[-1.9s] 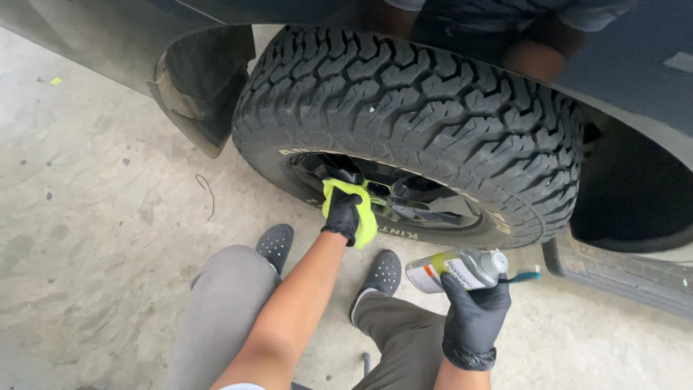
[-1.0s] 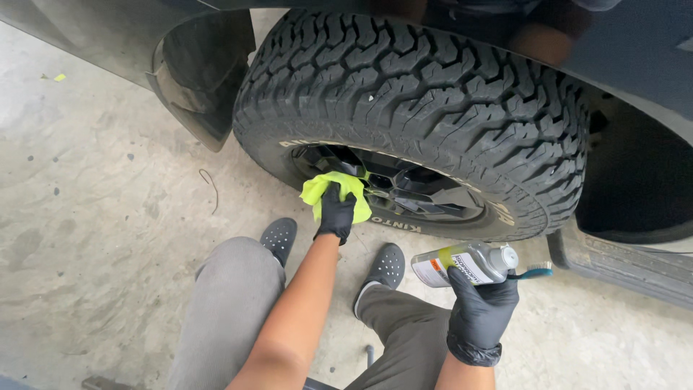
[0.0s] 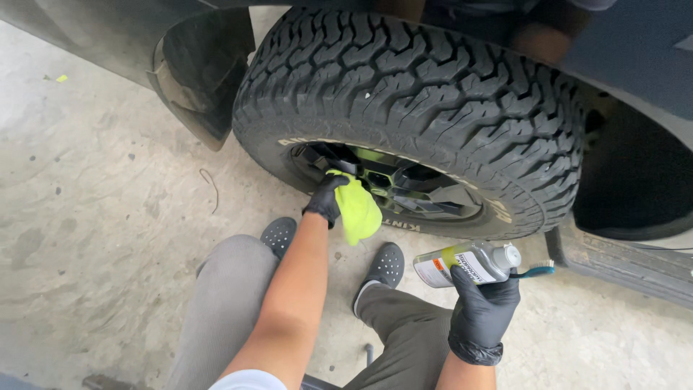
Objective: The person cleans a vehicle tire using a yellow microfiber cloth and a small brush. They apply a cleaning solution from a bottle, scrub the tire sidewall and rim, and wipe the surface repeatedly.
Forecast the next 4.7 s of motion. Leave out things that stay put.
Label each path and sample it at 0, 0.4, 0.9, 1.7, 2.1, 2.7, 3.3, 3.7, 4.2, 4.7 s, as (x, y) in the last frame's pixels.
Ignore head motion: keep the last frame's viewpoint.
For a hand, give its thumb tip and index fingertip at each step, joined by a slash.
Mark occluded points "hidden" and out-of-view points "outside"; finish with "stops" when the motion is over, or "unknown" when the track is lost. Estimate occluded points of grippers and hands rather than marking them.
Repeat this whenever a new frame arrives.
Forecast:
yellow microfiber cloth: (357, 208) (328, 181) (340, 208) (339, 200) (372, 214) (333, 235) (287, 282) (300, 266) (306, 286) (287, 305)
clear cleaning solution bottle: (466, 265) (456, 256) (440, 251) (445, 251) (444, 251) (440, 246) (414, 264) (415, 293) (357, 295) (396, 298)
teal toothbrush: (528, 273) (515, 264) (496, 255) (500, 253) (499, 253) (492, 248) (455, 264) (464, 297) (386, 291) (439, 293)
left hand: (350, 184)/(354, 180) (346, 198)/(337, 188) (354, 189)/(349, 174) (369, 217)/(360, 195) (344, 186)/(346, 178) (362, 220)/(358, 204) (302, 253)/(306, 234) (296, 263)/(289, 227) (307, 278)/(319, 268) (299, 281)/(305, 265)
right hand: (457, 275)/(495, 255) (446, 267)/(486, 244) (430, 264)/(464, 240) (437, 260)/(472, 237) (435, 261)/(474, 236) (425, 252)/(463, 239) (396, 269)/(429, 254) (393, 302)/(432, 282) (333, 312)/(360, 285) (382, 311)/(410, 286)

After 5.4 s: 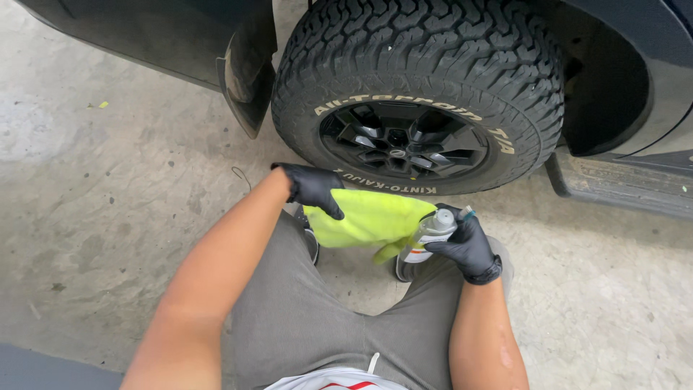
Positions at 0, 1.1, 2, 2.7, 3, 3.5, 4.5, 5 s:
yellow microfiber cloth: (370, 219) (401, 207) (396, 183) (405, 161) (403, 165) (410, 168) (377, 144) (389, 151)
clear cleaning solution bottle: (428, 235) (476, 218) (470, 216) (488, 216) (492, 219) (483, 214) stops
teal toothbrush: (461, 217) (528, 211) (507, 212) (534, 218) (540, 221) (531, 213) stops
left hand: (342, 226)/(341, 212) (372, 206)/(366, 204) (346, 158)/(357, 155) (404, 144)/(403, 146) (396, 170)/(396, 153) (413, 157)/(402, 145) (367, 136)/(359, 135) (388, 121)/(370, 121)
right hand: (422, 256)/(433, 219) (472, 227)/(489, 204) (462, 229)/(484, 205) (477, 224)/(505, 199) (479, 226)/(507, 203) (477, 222)/(489, 201) (473, 219)/(486, 204) (473, 221)/(483, 202)

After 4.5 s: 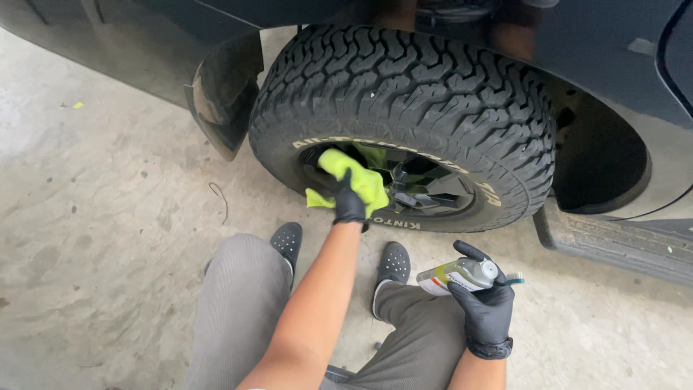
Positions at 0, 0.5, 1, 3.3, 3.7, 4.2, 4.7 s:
yellow microfiber cloth: (357, 182) (371, 189) (335, 177) (371, 184) (351, 238) stops
clear cleaning solution bottle: (456, 276) (457, 277) (456, 281) (457, 277) (445, 281) (439, 274) (424, 277)
teal toothbrush: (506, 283) (509, 283) (507, 287) (506, 283) (486, 278) hidden hidden
left hand: (347, 174)/(340, 170) (371, 159)/(353, 156) (352, 151)/(345, 151) (399, 201)/(395, 196) (351, 193)/(360, 175) (352, 231)/(349, 222) (345, 254)/(345, 246)
right hand: (451, 286)/(466, 270) (451, 288)/(463, 267) (452, 288)/(467, 272) (450, 285)/(465, 259) (432, 284)/(458, 258) (430, 282)/(446, 251) (440, 291)/(434, 274)

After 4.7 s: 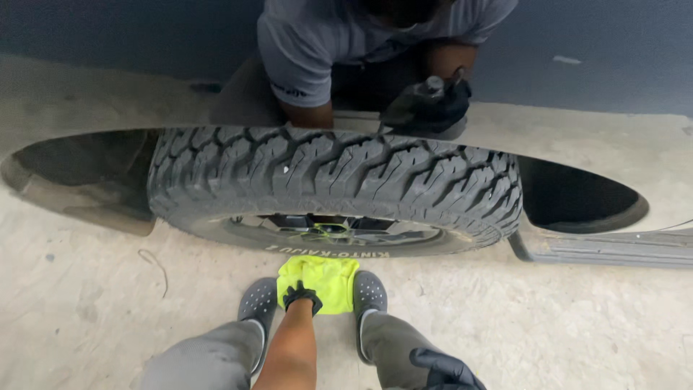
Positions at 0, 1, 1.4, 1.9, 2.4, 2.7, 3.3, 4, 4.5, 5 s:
yellow microfiber cloth: (321, 283) outside outside (282, 379) (334, 389) outside (274, 380) outside (326, 361) outside
clear cleaning solution bottle: outside outside (405, 376) (394, 378) outside (304, 385) (297, 352) outside outside outside
teal toothbrush: hidden (417, 387) (447, 373) (434, 369) outside (391, 355) (355, 358) (372, 332) (425, 347) outside
left hand: (318, 304)/(317, 291) (285, 385)/(307, 381) outside/(264, 371) (280, 363)/(283, 334) outside outside/(312, 385) (300, 383)/(294, 351) outside outside/(257, 369) outside/(324, 352)
right hand: (433, 387)/(422, 359) outside/(382, 388) outside/(415, 360) outside/(403, 364) outside (385, 386)/(378, 384) (369, 387)/(360, 374) (358, 371)/(361, 350) (405, 349)/(415, 344) outside

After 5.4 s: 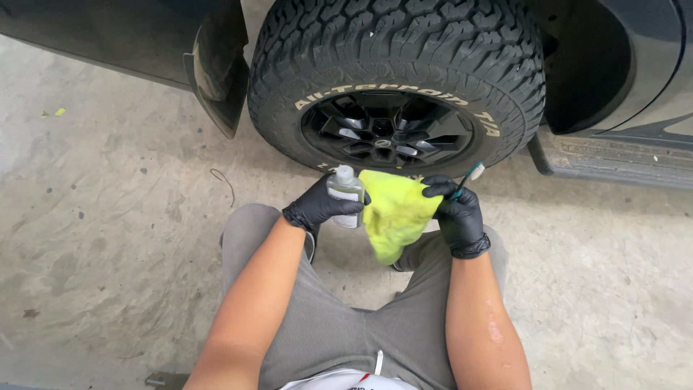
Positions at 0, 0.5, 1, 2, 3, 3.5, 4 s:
yellow microfiber cloth: (394, 211) (384, 208) (391, 208) (372, 214) (310, 220) (319, 233) (351, 225)
clear cleaning solution bottle: (345, 196) (336, 198) (368, 219) (341, 201) (350, 214) (349, 217) (344, 203)
teal toothbrush: (463, 183) (439, 194) (438, 188) (401, 191) (395, 215) (393, 217) (384, 209)
left hand: (371, 218)/(369, 195) (353, 226)/(353, 194) (385, 248)/(389, 219) (364, 217)/(365, 193) (361, 237)/(345, 221) (358, 242)/(342, 221) (370, 224)/(366, 211)
right hand: (435, 207)/(431, 199) (407, 212)/(412, 205) (410, 203)/(409, 202) (386, 210)/(387, 205) (405, 229)/(400, 222) (403, 230)/(397, 223) (393, 219)/(386, 218)

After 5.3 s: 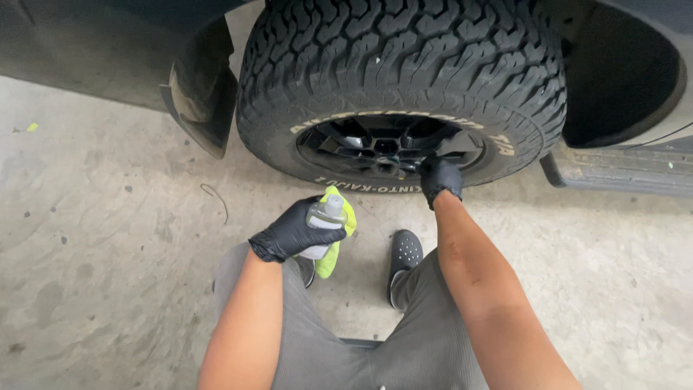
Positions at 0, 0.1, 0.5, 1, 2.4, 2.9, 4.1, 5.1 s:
yellow microfiber cloth: (340, 230) (343, 234) (346, 230) (345, 226) (354, 219) (349, 218) (344, 228) (344, 229)
clear cleaning solution bottle: (323, 226) (328, 230) (330, 224) (328, 224) (336, 220) (329, 221) (324, 228) (327, 230)
teal toothbrush: (412, 164) (403, 166) (395, 163) (402, 164) (385, 181) (362, 177) stops
left hand: (349, 243)/(345, 223) (354, 245)/(349, 227) (357, 240)/(352, 222) (355, 241)/(349, 223) (364, 233)/(356, 217) (358, 234)/(350, 218) (350, 244)/(343, 226) (352, 243)/(344, 226)
right hand: (420, 176)/(420, 175) (418, 176)/(418, 175) (404, 175)/(405, 175) (415, 177)/(414, 175) (380, 187)/(371, 186) (361, 175)/(350, 174) (366, 173)/(357, 166) (358, 172)/(352, 170)

